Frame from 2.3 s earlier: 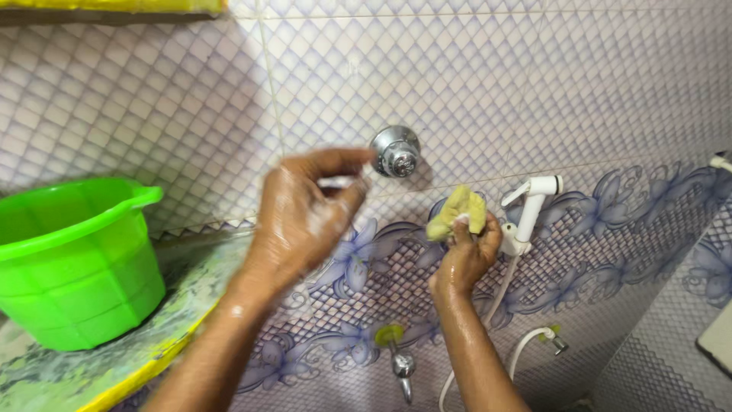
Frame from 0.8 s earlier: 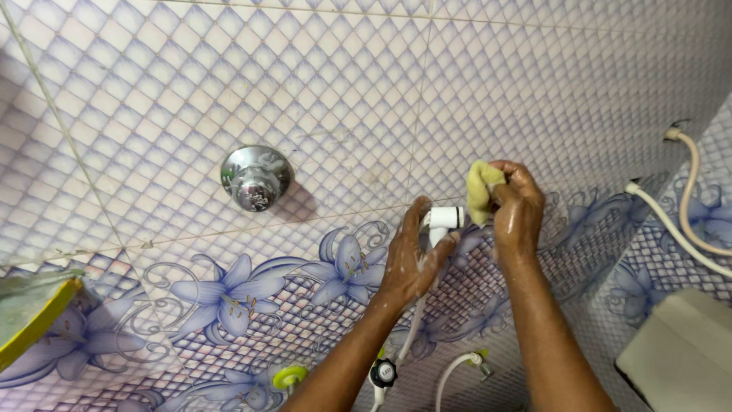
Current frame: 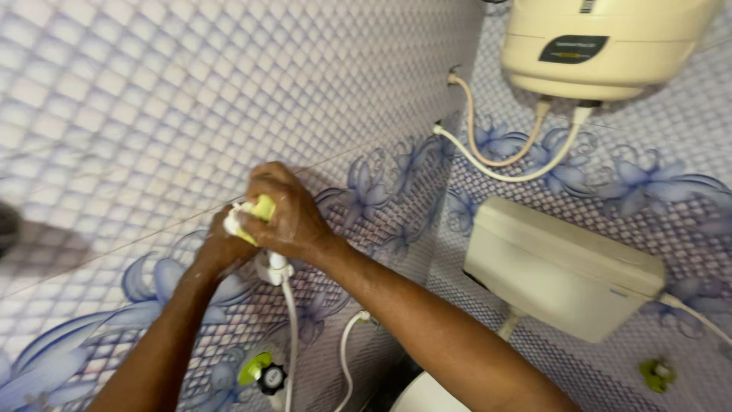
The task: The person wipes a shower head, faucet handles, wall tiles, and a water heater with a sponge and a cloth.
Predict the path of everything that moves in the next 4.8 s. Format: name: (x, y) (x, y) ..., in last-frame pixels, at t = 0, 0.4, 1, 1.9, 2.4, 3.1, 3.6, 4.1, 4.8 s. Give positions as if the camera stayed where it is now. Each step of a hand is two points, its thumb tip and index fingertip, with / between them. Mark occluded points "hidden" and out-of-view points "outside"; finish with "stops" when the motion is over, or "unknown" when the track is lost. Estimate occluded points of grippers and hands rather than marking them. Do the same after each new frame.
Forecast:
yellow sponge: (258, 215) (242, 219) (257, 225) (252, 242) (252, 246) (228, 232) (235, 222) (236, 192) (303, 263)
white handheld bidet sprayer: (252, 231) (244, 244) (251, 259) (264, 220) (262, 234) (263, 205) (269, 210) (275, 198) (278, 215)
left hand: (278, 233)/(269, 219) (285, 241)/(278, 224) (290, 248)/(288, 226) (256, 192)/(277, 192) (266, 197)/(281, 189) (235, 175)/(280, 181) (224, 175)/(273, 183) (207, 168)/(268, 178) (272, 191)/(279, 190)
right hand: (238, 221)/(253, 196) (248, 244)/(215, 226) (248, 214)/(254, 202) (250, 233)/(275, 197) (262, 233)/(266, 194) (230, 240)/(209, 212) (244, 245)/(225, 212) (239, 232)/(222, 196) (309, 263)/(304, 237)

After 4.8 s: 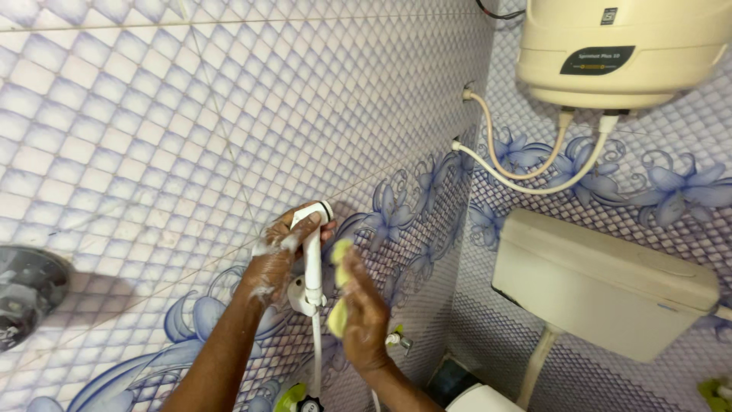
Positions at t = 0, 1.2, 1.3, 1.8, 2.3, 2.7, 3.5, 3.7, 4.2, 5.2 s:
yellow sponge: (340, 286) (333, 234) (336, 237) (395, 187) (343, 228) (327, 231) (330, 229) (316, 255) (306, 244) (314, 253)
white handheld bidet sprayer: (312, 238) (323, 202) (331, 209) (336, 205) (328, 250) (311, 246) (315, 204) (304, 202) (301, 180) (300, 193)
left hand: (307, 216)/(311, 214) (321, 224)/(324, 215) (326, 227)/(332, 217) (331, 221)/(340, 223) (359, 237)/(358, 229) (343, 233)/(345, 226) (325, 206)/(334, 197) (318, 198)/(332, 190) (306, 183)/(318, 179) (309, 183)/(317, 178)
right hand: (345, 286)/(340, 260) (339, 229)/(341, 201) (356, 220)/(351, 195) (394, 188)/(402, 166) (317, 209)/(321, 208) (340, 202)/(334, 190) (336, 220)/(340, 203) (333, 244)/(333, 222) (328, 240)/(329, 195) (315, 254)/(347, 208)

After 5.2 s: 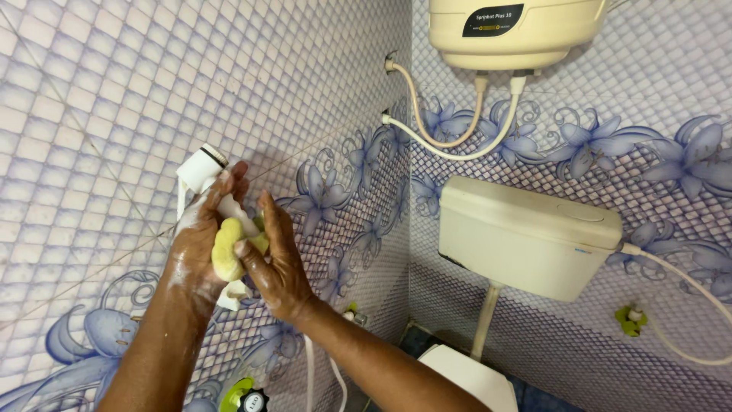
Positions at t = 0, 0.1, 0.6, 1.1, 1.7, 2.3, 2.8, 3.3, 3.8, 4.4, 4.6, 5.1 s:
yellow sponge: (234, 248) (225, 250) (243, 259) (258, 266) (239, 278) (239, 287) (226, 279) (226, 289) (234, 276) (249, 276) (244, 268) (229, 281)
white handheld bidet sprayer: (213, 187) (212, 183) (253, 205) (227, 202) (189, 266) (198, 302) (191, 311) (196, 319) stops
left hand: (220, 175)/(232, 169) (227, 174)/(246, 170) (281, 195)/(281, 208) (257, 182)/(258, 192) (204, 273)/(194, 282) (214, 291)/(203, 300) (207, 288)/(213, 298) (210, 290)/(219, 299) (210, 292)/(219, 299) (214, 290)/(225, 295) stops
right hand: (235, 249)/(266, 197) (239, 255)/(265, 193) (246, 243)/(282, 193) (252, 282)/(271, 202) (231, 285)/(228, 267) (233, 290)/(221, 282) (228, 279)/(222, 268) (232, 292)/(217, 278) (238, 269)/(222, 260) (261, 269)/(242, 262) (256, 262)/(241, 253) (235, 277)/(218, 268)

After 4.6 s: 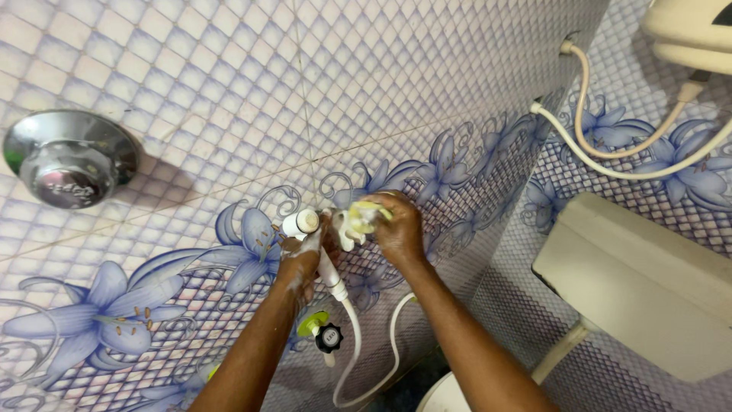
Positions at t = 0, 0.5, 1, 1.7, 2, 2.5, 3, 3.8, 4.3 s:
yellow sponge: (363, 216) (346, 222) (349, 221) (343, 216) (360, 221) (354, 235) (352, 220) (354, 221) (378, 241)
white handheld bidet sprayer: (312, 240) (311, 244) (312, 242) (304, 240) (314, 241) (317, 248) (317, 247) (312, 254) (313, 255)
right hand: (374, 215)/(365, 202) (352, 220)/(341, 207) (350, 221)/(342, 214) (347, 216)/(344, 202) (366, 227)/(365, 211) (358, 227)/(356, 218) (354, 215)/(355, 208) (358, 222)/(357, 211) (380, 240)/(376, 233)

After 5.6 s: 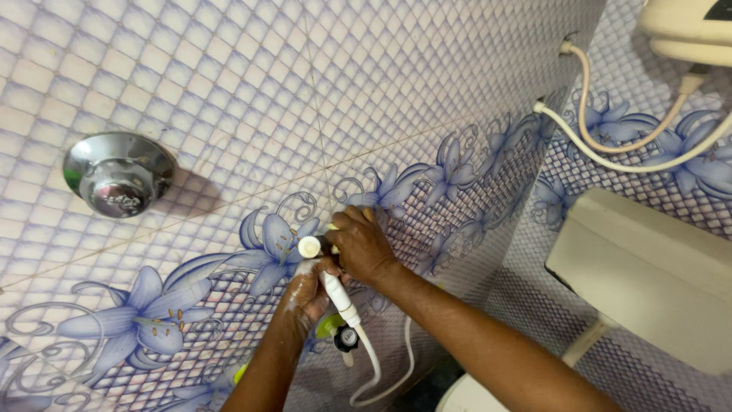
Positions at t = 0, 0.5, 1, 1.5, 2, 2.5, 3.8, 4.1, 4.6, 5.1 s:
yellow sponge: (343, 227) (335, 229) (353, 251) (344, 239) (337, 233) (336, 238) (374, 252) (364, 248) (363, 262) (360, 233)
white handheld bidet sprayer: (323, 270) (321, 262) (324, 266) (323, 260) (315, 254) (303, 251) (317, 256) (326, 256) stops
left hand: (334, 263)/(335, 256) (333, 261)/(333, 253) (335, 262)/(338, 251) (336, 259)/(340, 244) (326, 252)/(328, 244) (316, 251)/(321, 239) (343, 250)/(336, 231) (350, 261)/(348, 234) (351, 263)/(351, 229) (344, 265)/(341, 237)
right hand: (336, 249)/(334, 245) (336, 250)/(332, 241) (342, 252)/(338, 243) (343, 253)/(341, 249) (332, 253)/(333, 243) (334, 249)/(332, 242) (378, 246)/(373, 238) (368, 245)/(363, 236) (362, 257)/(366, 244) (357, 234)/(358, 219)

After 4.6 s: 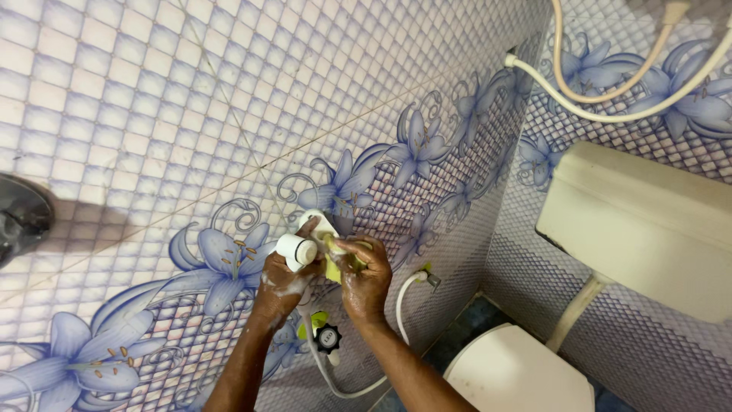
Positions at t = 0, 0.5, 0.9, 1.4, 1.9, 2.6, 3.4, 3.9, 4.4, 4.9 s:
yellow sponge: (337, 260) (326, 231) (317, 223) (339, 247) (346, 242) (318, 220) (263, 210) (283, 184) (333, 169) (355, 260)
white handheld bidet sprayer: (297, 263) (297, 264) (289, 264) (291, 272) (292, 273) (297, 264) (274, 238) (274, 190) (311, 176) (320, 168)
left hand: (323, 264)/(318, 226) (318, 266)/(312, 235) (312, 259)/(307, 244) (312, 256)/(306, 242) (311, 262)/(306, 228) (313, 255)/(300, 238) (239, 219)/(274, 203) (236, 167)/(249, 140) (301, 162)/(323, 144) (300, 176)/(330, 162)
right hand: (336, 254)/(337, 240) (323, 232)/(320, 216) (324, 231)/(314, 213) (338, 226)/(332, 218) (340, 232)/(338, 223) (316, 225)/(308, 218) (262, 231)/(247, 207) (278, 190)/(267, 155) (328, 186)/(328, 146) (331, 249)/(321, 220)

